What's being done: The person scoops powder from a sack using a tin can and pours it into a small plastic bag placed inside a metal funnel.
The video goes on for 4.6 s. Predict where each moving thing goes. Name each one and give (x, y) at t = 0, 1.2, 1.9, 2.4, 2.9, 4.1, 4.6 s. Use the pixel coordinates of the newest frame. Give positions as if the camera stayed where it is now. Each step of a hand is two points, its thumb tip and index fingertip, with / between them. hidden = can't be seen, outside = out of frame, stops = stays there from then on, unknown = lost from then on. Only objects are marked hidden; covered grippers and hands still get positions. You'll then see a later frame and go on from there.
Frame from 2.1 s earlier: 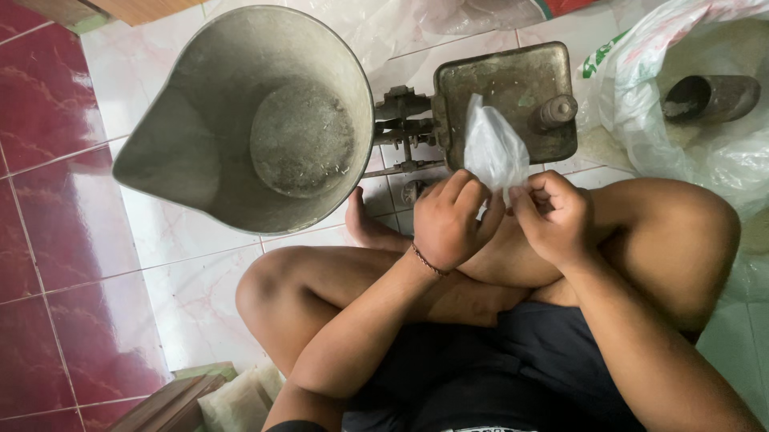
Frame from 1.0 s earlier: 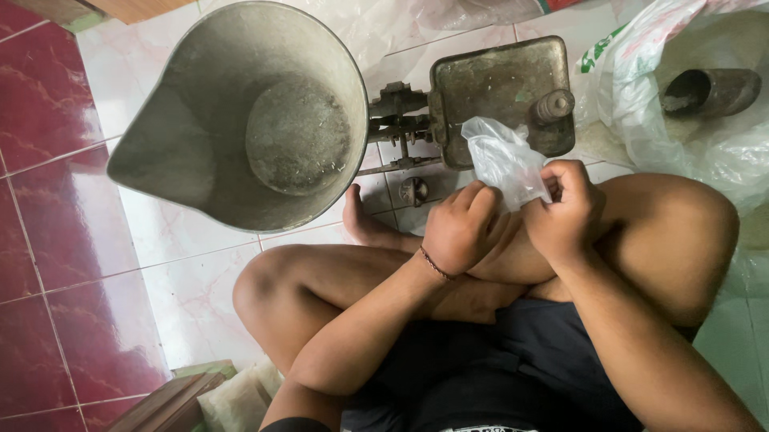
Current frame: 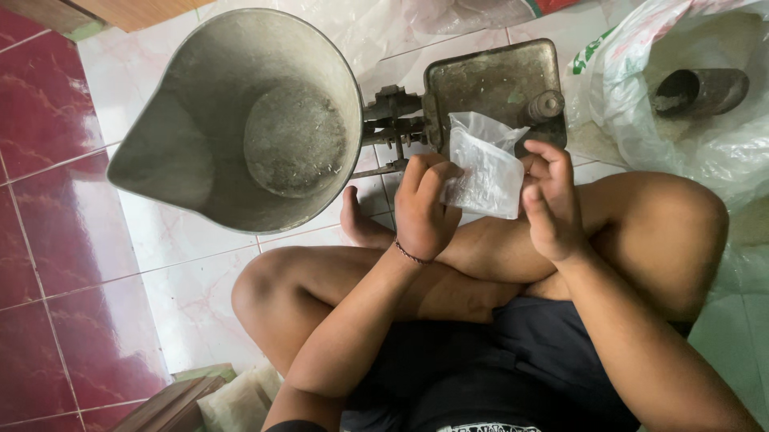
small clear plastic bag: (484, 166) (482, 169) (487, 165) (489, 166) (478, 161) (481, 148) (497, 173)
left hand: (444, 185)/(458, 173) (460, 169)/(461, 180) (488, 195)/(477, 195) (477, 206)/(458, 224) (460, 161)/(463, 151) (468, 184)/(491, 154) (521, 217)/(522, 166)
right hand: (535, 191)/(528, 145) (480, 215)/(493, 218) (502, 199)/(495, 210) (569, 170)/(555, 185) (524, 168)/(517, 159) (555, 164)/(561, 153) (530, 162)/(535, 160)

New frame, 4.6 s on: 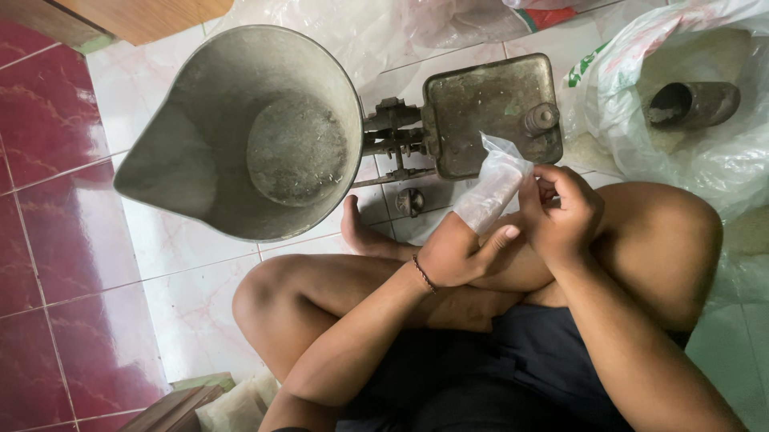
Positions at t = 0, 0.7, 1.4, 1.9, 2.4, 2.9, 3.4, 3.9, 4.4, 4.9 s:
small clear plastic bag: (494, 184) (470, 161) (471, 170) (476, 174) (477, 168) (481, 164) (479, 173) (484, 179) (490, 177) (482, 177)
left hand: (518, 227)/(518, 177) (474, 194)/(489, 183) (492, 217)/(473, 208) (502, 220)/(467, 218) (486, 199)/(477, 207) (437, 164)/(468, 144) (451, 165)/(471, 150) (474, 168)/(496, 168) (475, 186)/(483, 197) (474, 163)/(490, 178)
right hand: (527, 173)/(531, 172) (540, 169)/(527, 173) (548, 161)/(530, 176) (550, 159)/(535, 178) (531, 174)/(524, 192) (566, 176)/(543, 158) (510, 177)/(515, 175) (521, 180)/(533, 170) (516, 173)/(517, 174) (512, 182)/(512, 182)

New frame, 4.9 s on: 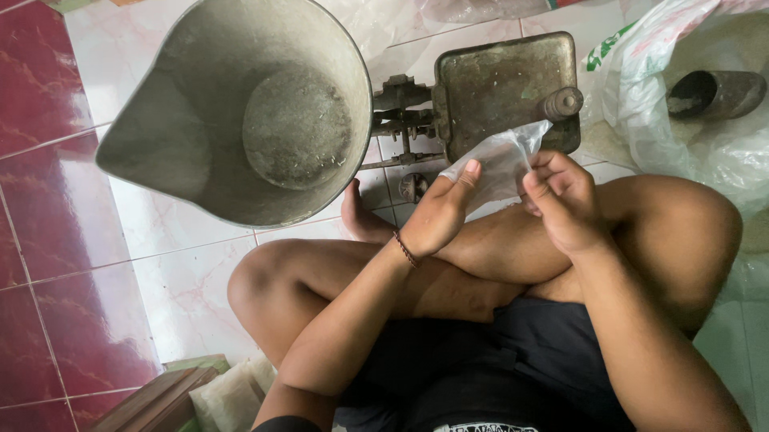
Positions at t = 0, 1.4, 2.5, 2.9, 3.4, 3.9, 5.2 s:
small clear plastic bag: (496, 164) (498, 159) (491, 172) (494, 159) (492, 160) (484, 153) (507, 162)
left hand: (492, 150)/(506, 167) (482, 174)/(459, 203) (517, 203)/(525, 170) (492, 201)/(510, 169) (501, 211)/(509, 167) (488, 191)/(495, 145) (482, 162)/(495, 127)
right hand: (527, 172)/(527, 172) (583, 149)/(567, 150) (519, 171)/(528, 170) (546, 158)/(542, 174) (537, 168)/(541, 174) (555, 166)/(543, 172) (547, 172)/(557, 125)

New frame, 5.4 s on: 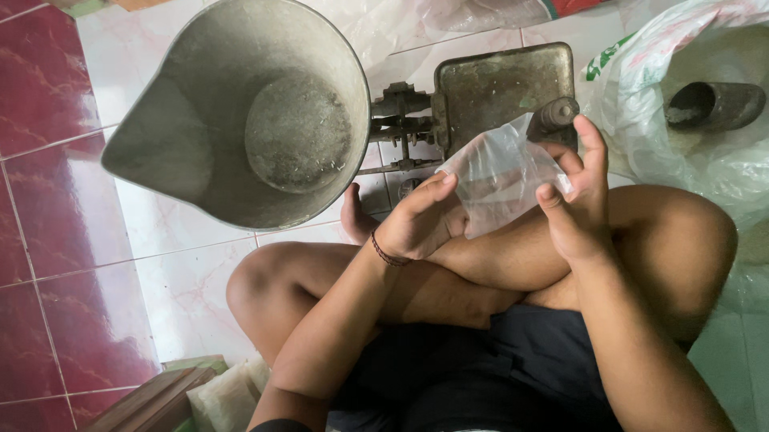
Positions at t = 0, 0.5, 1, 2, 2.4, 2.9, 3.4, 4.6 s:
small clear plastic bag: (502, 175) (496, 146) (513, 171) (525, 182) (502, 192) (507, 174) (502, 172) (507, 154)
left hand: (458, 175)/(490, 159) (443, 162)/(478, 129) (481, 177)/(492, 208) (470, 171)/(472, 174) (453, 158)/(469, 183) (470, 164)/(470, 165) (490, 188)/(467, 195) (506, 209)/(472, 209)
right hand: (543, 187)/(580, 120) (499, 198)/(509, 171) (586, 162)/(565, 141) (582, 159)/(578, 167) (554, 167)/(555, 172) (558, 176)/(558, 180) (543, 171)/(542, 179) (553, 177)/(546, 183)

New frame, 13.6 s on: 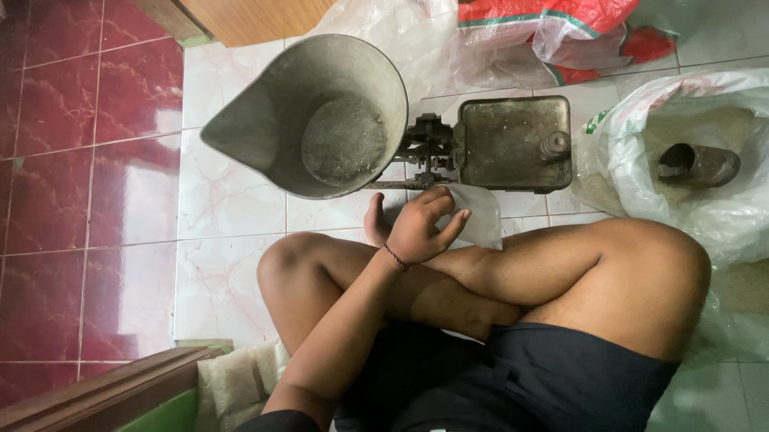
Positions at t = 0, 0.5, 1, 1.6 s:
small clear plastic bag: (476, 216) (475, 216) (441, 192) (456, 223)
left hand: (466, 211)/(447, 220) (466, 211)/(448, 220) (451, 242)/(426, 248) (449, 270)/(430, 269)

